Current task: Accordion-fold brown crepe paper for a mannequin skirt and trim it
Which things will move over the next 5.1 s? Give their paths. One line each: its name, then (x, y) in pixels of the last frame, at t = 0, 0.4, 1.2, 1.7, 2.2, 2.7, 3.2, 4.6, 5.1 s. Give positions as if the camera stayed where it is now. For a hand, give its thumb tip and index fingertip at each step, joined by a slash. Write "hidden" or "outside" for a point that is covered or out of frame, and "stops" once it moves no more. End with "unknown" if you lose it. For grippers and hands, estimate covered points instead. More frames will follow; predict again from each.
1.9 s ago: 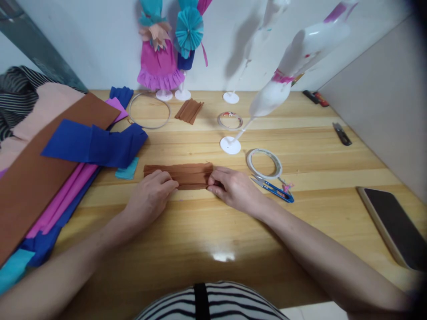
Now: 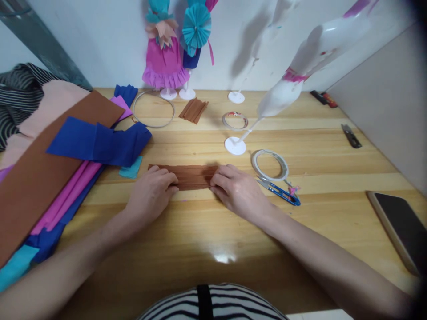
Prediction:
left hand: (174, 186)/(175, 188) (175, 185)/(175, 189) (173, 187)/(173, 195) (183, 189)/(180, 191) (184, 188)/(180, 196) (174, 185)/(174, 189) (173, 185)/(171, 191) (170, 186)/(170, 193) (169, 186)/(172, 192)
right hand: (213, 183)/(214, 190) (213, 185)/(210, 186) (191, 191)/(195, 190) (194, 187)/(197, 191) (199, 187)/(201, 192) (209, 186)/(210, 190) (212, 184)/(212, 189) (210, 183)/(214, 189) (210, 184)/(210, 188)

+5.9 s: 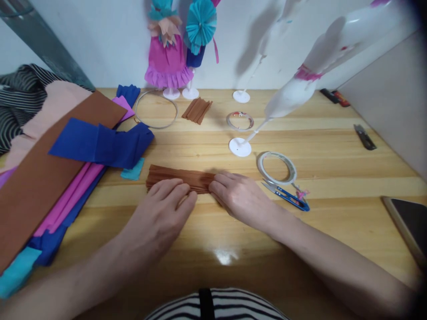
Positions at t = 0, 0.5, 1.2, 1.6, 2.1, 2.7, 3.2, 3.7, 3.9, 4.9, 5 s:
left hand: (181, 203)/(195, 198) (191, 191)/(187, 198) (190, 188)/(185, 197) (173, 186)/(172, 191) (168, 184)/(170, 189) (167, 184)/(168, 186) (168, 187)/(168, 194) (167, 185)/(165, 191) stops
right hand: (213, 187)/(215, 195) (214, 188)/(215, 194) (203, 189)/(207, 194) (213, 189)/(217, 192) (219, 187)/(219, 190) (219, 185)/(215, 188) (217, 185)/(219, 192) (220, 184)/(218, 190) (221, 186)/(216, 187) (220, 184)/(218, 189) (220, 184)/(219, 190)

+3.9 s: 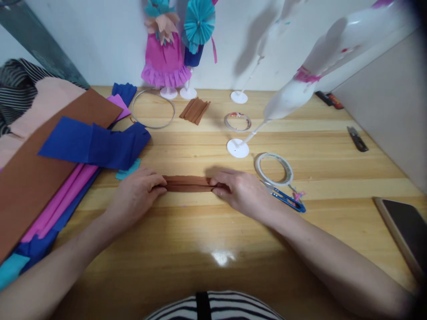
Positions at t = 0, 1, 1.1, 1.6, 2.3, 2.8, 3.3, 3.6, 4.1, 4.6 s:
left hand: (163, 185)/(164, 190) (163, 185)/(161, 190) (164, 186)/(162, 193) (161, 186)/(165, 190) (149, 169)/(153, 167) (159, 170)/(159, 175) (171, 175)/(170, 179) (161, 175)/(166, 180) (173, 199)/(174, 186) (182, 195)/(175, 192)

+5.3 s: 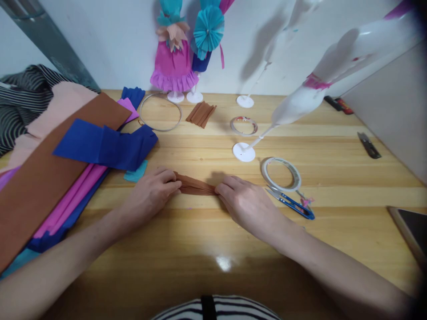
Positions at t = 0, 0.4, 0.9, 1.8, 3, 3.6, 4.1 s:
left hand: (178, 187)/(179, 190) (173, 186)/(173, 192) (162, 182)/(162, 190) (158, 180)/(157, 186) (155, 182)/(157, 186) (156, 187)/(156, 194) (152, 194)/(156, 204)

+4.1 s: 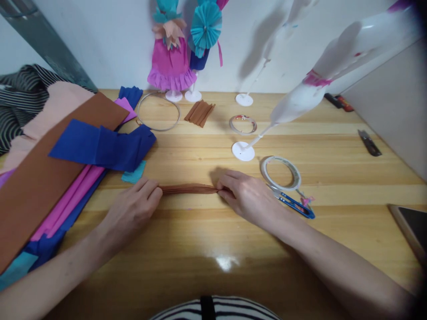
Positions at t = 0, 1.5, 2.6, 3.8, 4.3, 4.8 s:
long pleated brown crepe paper: (187, 188) (194, 186) (192, 183) (195, 181) (195, 179) (198, 187)
left hand: (150, 195)/(155, 205) (188, 186)/(186, 192) (183, 182)/(185, 184) (181, 183)/(181, 185) (183, 185)/(176, 189) (190, 199)/(183, 201)
right hand: (225, 188)/(222, 193) (225, 188)/(220, 193) (223, 186)/(222, 189) (225, 179)/(217, 182) (228, 170)/(229, 173) (231, 173)/(235, 172)

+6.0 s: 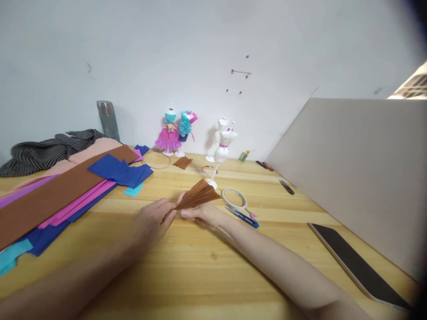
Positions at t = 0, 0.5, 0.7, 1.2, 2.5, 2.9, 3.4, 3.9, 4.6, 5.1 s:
long pleated brown crepe paper: (186, 203) (184, 206) (184, 208) (182, 195) (166, 192) (157, 192) (155, 195) stops
blue thread snips: (244, 218) (244, 218) (244, 218) (244, 218) (244, 218) (238, 213) (213, 205) (194, 197) (190, 203) (189, 203)
left hand: (173, 210)/(176, 213) (175, 216)/(173, 226) (175, 215)/(174, 224) (165, 205)/(165, 211) (169, 199)/(168, 205) (169, 200)/(168, 199) (168, 200)/(165, 197) stops
right hand: (181, 214)/(179, 205) (186, 204)/(186, 202) (192, 197)/(191, 196) (199, 186)/(197, 185) (183, 216)/(184, 217) (244, 216)/(244, 215) (221, 208)/(219, 207) (195, 200)/(196, 203) (194, 203)/(187, 210) (191, 204)/(190, 215)

